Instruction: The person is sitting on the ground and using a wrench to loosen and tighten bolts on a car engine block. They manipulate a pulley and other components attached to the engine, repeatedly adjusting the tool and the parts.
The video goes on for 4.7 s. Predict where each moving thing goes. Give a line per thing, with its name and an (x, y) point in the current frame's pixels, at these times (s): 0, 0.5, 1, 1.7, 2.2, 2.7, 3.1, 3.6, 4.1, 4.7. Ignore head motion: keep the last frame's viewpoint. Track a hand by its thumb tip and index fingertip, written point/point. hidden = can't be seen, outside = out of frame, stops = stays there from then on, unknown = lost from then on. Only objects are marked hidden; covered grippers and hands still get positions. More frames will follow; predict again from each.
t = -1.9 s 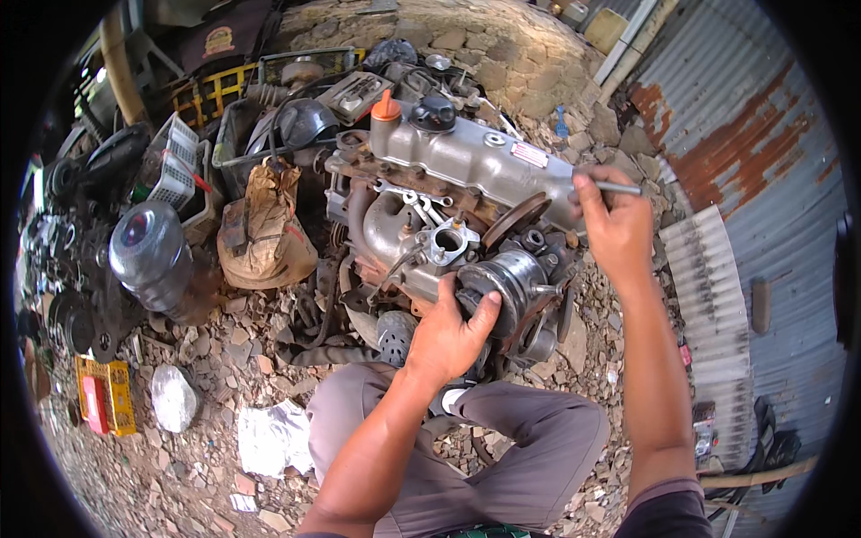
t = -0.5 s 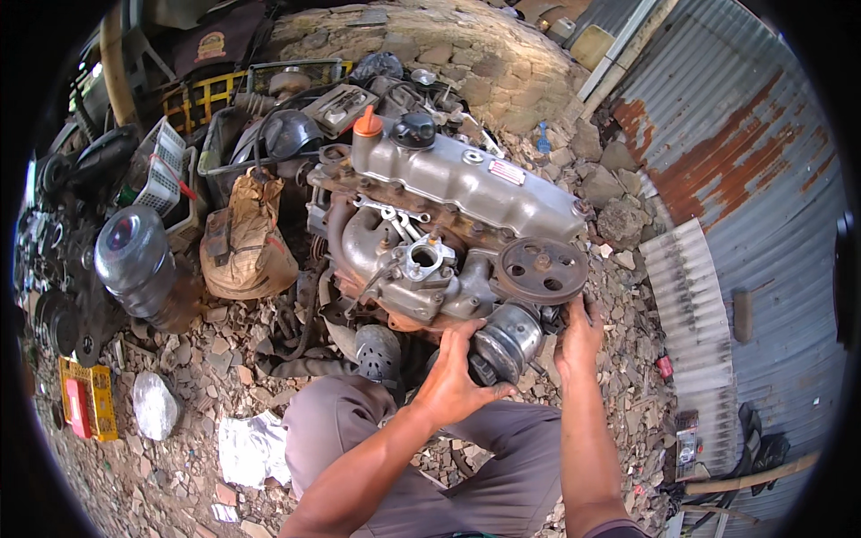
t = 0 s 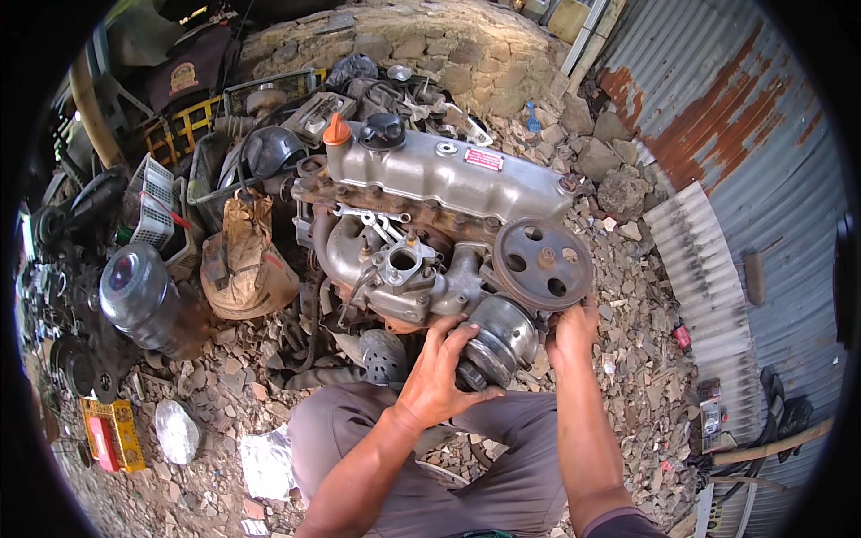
left hand: (496, 398)/(474, 324) (488, 393)/(466, 325) (486, 388)/(486, 325) (481, 361)/(462, 276) (464, 350)/(447, 260) (466, 350)/(451, 259) (464, 349)/(447, 257) (463, 348)/(448, 259) (466, 346)/(450, 258) (461, 337)/(447, 260)
right hand: (558, 286)/(563, 274) (539, 276)/(544, 268) (543, 286)/(545, 278) (570, 277)/(574, 255) (597, 286)/(600, 263) (595, 260)/(592, 251) (560, 253)/(553, 251) (565, 249)/(545, 239) (564, 255)/(547, 246) (595, 272)/(595, 261)

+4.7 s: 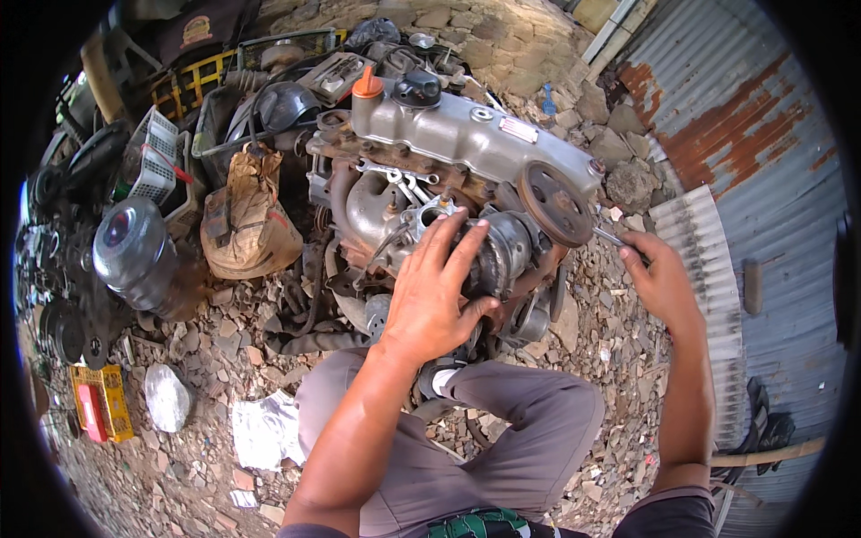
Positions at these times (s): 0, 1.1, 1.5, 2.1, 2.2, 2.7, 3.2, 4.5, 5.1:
left hand: (488, 304)/(485, 222) (358, 179)/(355, 153) (376, 186)/(377, 162) (375, 183)/(374, 165) (369, 184)/(370, 171) (456, 124)/(443, 113) (534, 155)/(504, 146) (370, 174)/(360, 183) (406, 185)/(406, 168)
right hand: (622, 252)/(621, 241) (637, 313)/(638, 304) (655, 364)/(655, 357) (645, 372)/(645, 363) (643, 372)/(643, 363) (637, 381)/(637, 374) (646, 398)/(646, 391) (645, 380)/(647, 372) (638, 376)/(639, 370)

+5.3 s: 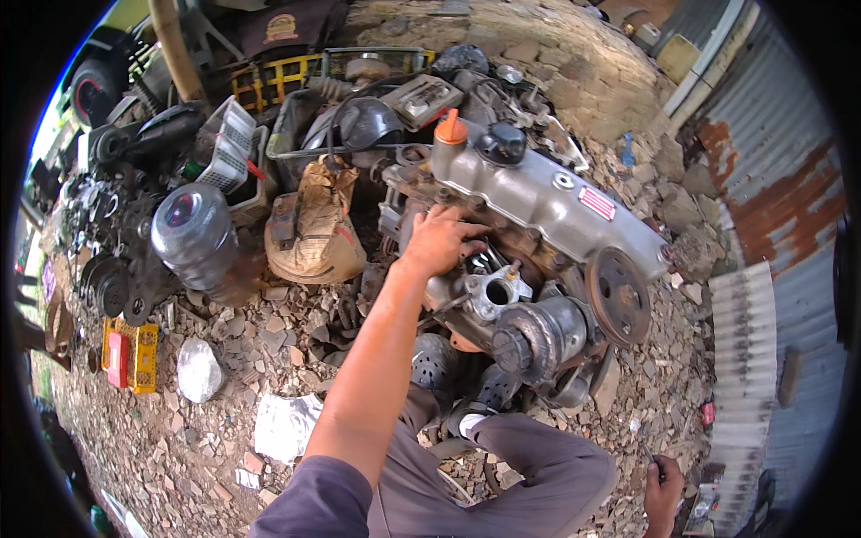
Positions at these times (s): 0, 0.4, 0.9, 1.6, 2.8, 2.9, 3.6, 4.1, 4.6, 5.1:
left hand: (480, 249)/(483, 229) (476, 237)/(474, 221) (419, 180)/(420, 176) (360, 183)/(362, 184) (564, 346)/(560, 282) stops
right hand: (653, 467)/(655, 459) (654, 468)/(657, 459) (659, 414)/(659, 405) (517, 199)/(529, 175) (642, 346)/(646, 333) (641, 345)/(645, 333) (701, 346)/(709, 331) (676, 359)/(679, 354) (655, 342)/(653, 340) (659, 315)/(654, 314)

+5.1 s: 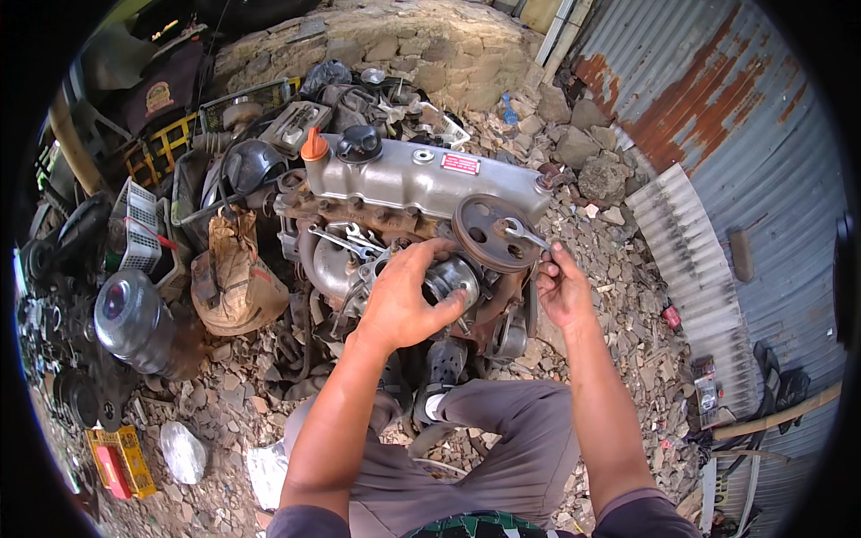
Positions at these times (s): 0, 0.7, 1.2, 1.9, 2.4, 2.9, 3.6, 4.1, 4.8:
right hand: (559, 243)/(555, 244) (497, 296)/(497, 268) (515, 316)/(520, 287) (546, 255)/(542, 247) (546, 228)/(538, 217) (537, 216)/(522, 210) (546, 194)/(524, 196) (547, 194)/(521, 196) (546, 208)/(526, 202)

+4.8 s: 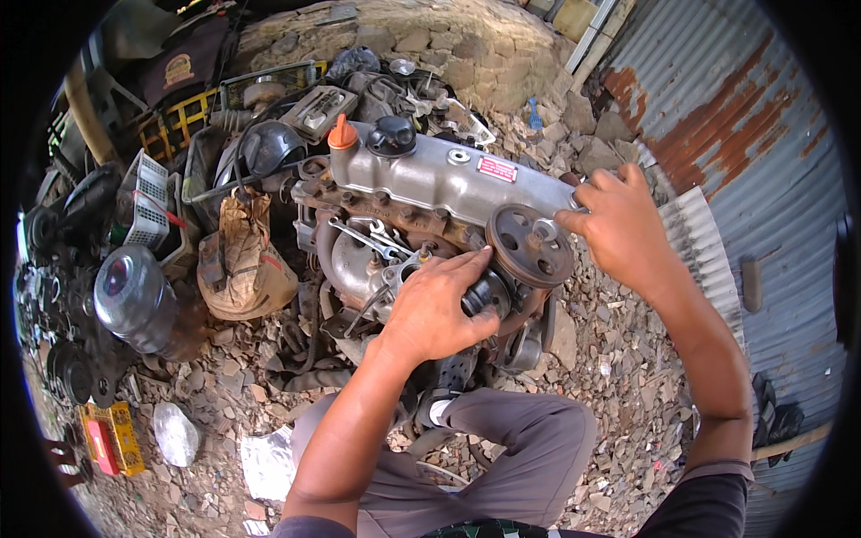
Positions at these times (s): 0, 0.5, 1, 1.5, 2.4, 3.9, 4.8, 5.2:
left hand: (488, 317)/(481, 249) (491, 315)/(481, 246) (503, 317)/(491, 249) (497, 313)/(487, 250) (379, 231)/(367, 217) (316, 189)/(316, 188) (291, 194)/(298, 183) (331, 192)/(339, 183)
right hand: (586, 227)/(565, 218) (577, 204)/(550, 208) (603, 234)/(590, 221) (600, 275)/(592, 258) (580, 306)/(587, 289) (573, 298)/(575, 282) (572, 314)/(576, 297) (580, 321)/(579, 303)

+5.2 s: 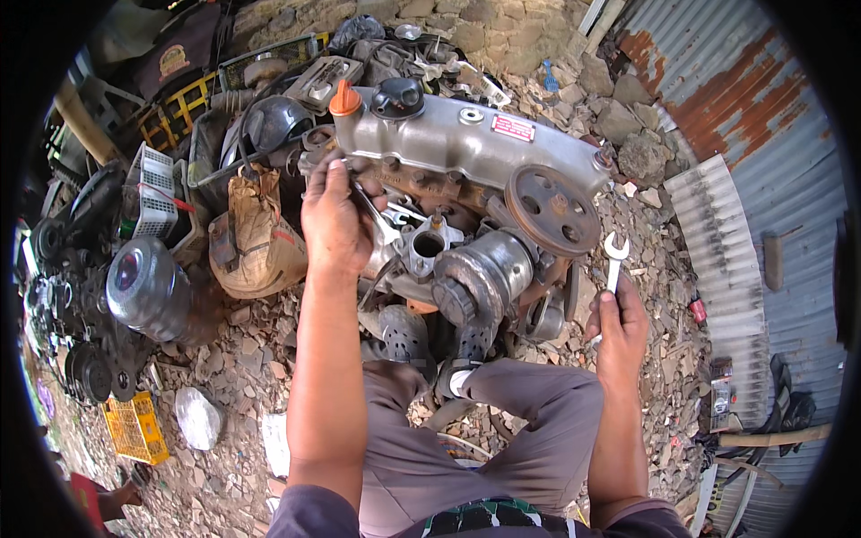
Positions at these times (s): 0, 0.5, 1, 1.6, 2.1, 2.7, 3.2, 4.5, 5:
left hand: (334, 162)/(343, 152) (491, 220)/(481, 200) (509, 255)/(499, 216) (497, 254)/(493, 221) (524, 241)/(514, 201) (545, 222)/(522, 196) (515, 200)/(498, 184) (509, 206)/(493, 187) (527, 212)/(504, 187)
right hand: (605, 292)/(605, 272) (540, 318)/(537, 297) (681, 208)/(674, 214) (557, 230)/(563, 214) (557, 226)/(542, 206) (567, 238)/(545, 230) (627, 273)/(616, 242) (585, 234)/(578, 224) (590, 236)/(585, 221)

